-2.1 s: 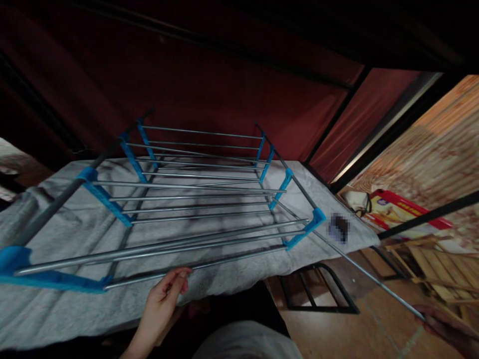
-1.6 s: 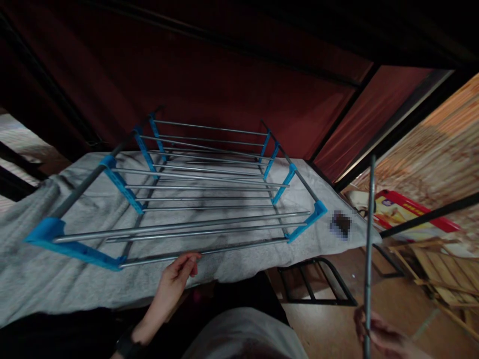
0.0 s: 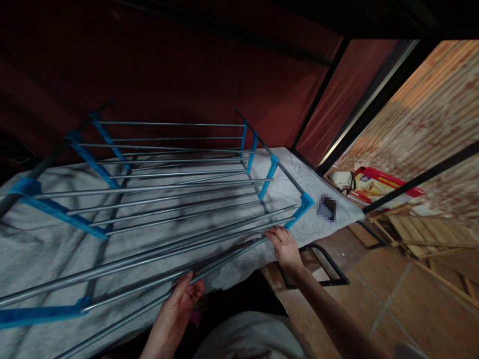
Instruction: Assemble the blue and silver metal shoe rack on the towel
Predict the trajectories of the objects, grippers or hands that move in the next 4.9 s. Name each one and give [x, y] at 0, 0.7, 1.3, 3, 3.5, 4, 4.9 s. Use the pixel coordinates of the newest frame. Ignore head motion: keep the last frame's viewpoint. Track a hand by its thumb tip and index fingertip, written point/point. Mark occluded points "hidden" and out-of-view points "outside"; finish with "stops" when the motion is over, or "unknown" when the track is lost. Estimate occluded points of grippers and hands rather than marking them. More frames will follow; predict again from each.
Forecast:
silver metal rod: [195, 280] [194, 273] [194, 270] [182, 275] [187, 272] [188, 273] [183, 270]
blue and silver shoe rack: [187, 199] [187, 199] [187, 199] [187, 199] [187, 199] [187, 199] [182, 209]
left hand: [196, 274]/[195, 274] [193, 271]/[188, 269] [194, 269]/[187, 268] [193, 259]/[195, 264] [193, 264]/[196, 267] [6, 357]/[30, 341] [14, 314]/[48, 308]
right hand: [275, 241]/[264, 234] [289, 233]/[286, 223] [288, 232]/[286, 228] [204, 285]/[183, 279] [93, 320]/[77, 309] [78, 328]/[61, 324] [60, 327]/[68, 319]

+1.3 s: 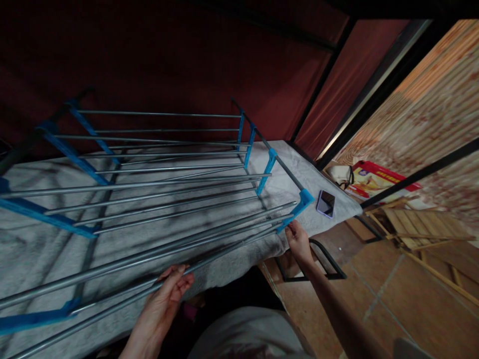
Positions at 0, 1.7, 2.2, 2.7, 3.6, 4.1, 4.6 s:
silver metal rod: [189, 270] [174, 277] [180, 274] [181, 274] [177, 271] [182, 269] [165, 283]
blue and silver shoe rack: [183, 193] [183, 193] [183, 193] [183, 193] [175, 207] stops
left hand: [187, 270]/[181, 268] [186, 260]/[189, 265] [186, 265]/[190, 268] outside/[10, 351] outside/[29, 315] outside/[37, 309] outside/[34, 306]
right hand: [286, 229]/[283, 225] [198, 287]/[175, 282] [79, 326]/[61, 315] [63, 334]/[45, 330] [43, 334]/[53, 324] [53, 329]/[70, 317] [100, 300]/[84, 294]

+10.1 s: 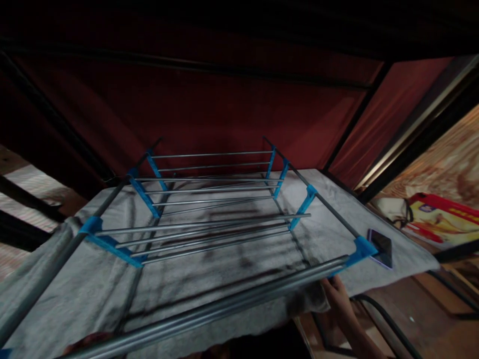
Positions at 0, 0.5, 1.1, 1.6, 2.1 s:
blue and silver shoe rack: [221, 229] [225, 226] [238, 227] stops
right hand: [319, 275]/[318, 271] [319, 274]/[315, 273] [374, 248]/[350, 240] [373, 240]/[352, 242] [372, 241]/[351, 238]

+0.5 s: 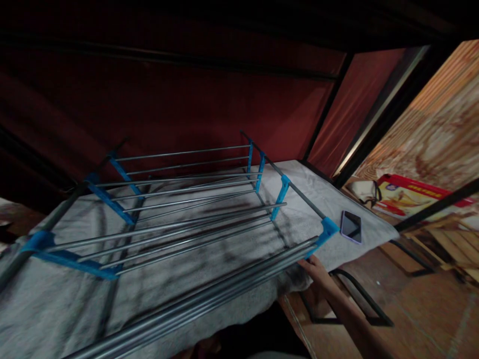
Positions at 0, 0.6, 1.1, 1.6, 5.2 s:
right hand: [297, 258]/[296, 258] [338, 228]/[319, 224] [336, 221]/[320, 225] [336, 222]/[319, 222] [332, 222]/[317, 224]

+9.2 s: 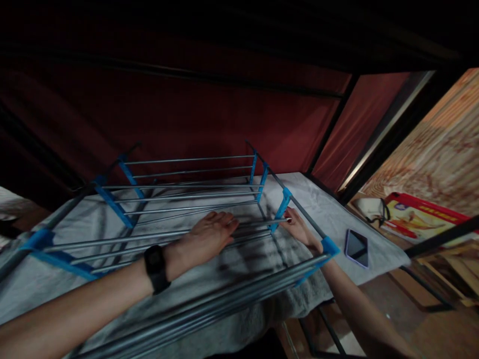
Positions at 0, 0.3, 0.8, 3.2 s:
blue and silver shoe rack: [202, 225] [211, 221] [218, 222] hidden
silver metal rod: [187, 232] [191, 230] [198, 227] [194, 222]
left hand: [232, 239]/[238, 226] [266, 225]/[270, 219] [277, 218]/[281, 213] [280, 207]/[278, 211]
right hand: [279, 221]/[279, 216] [277, 216]/[275, 210] [275, 211]/[273, 211] unknown

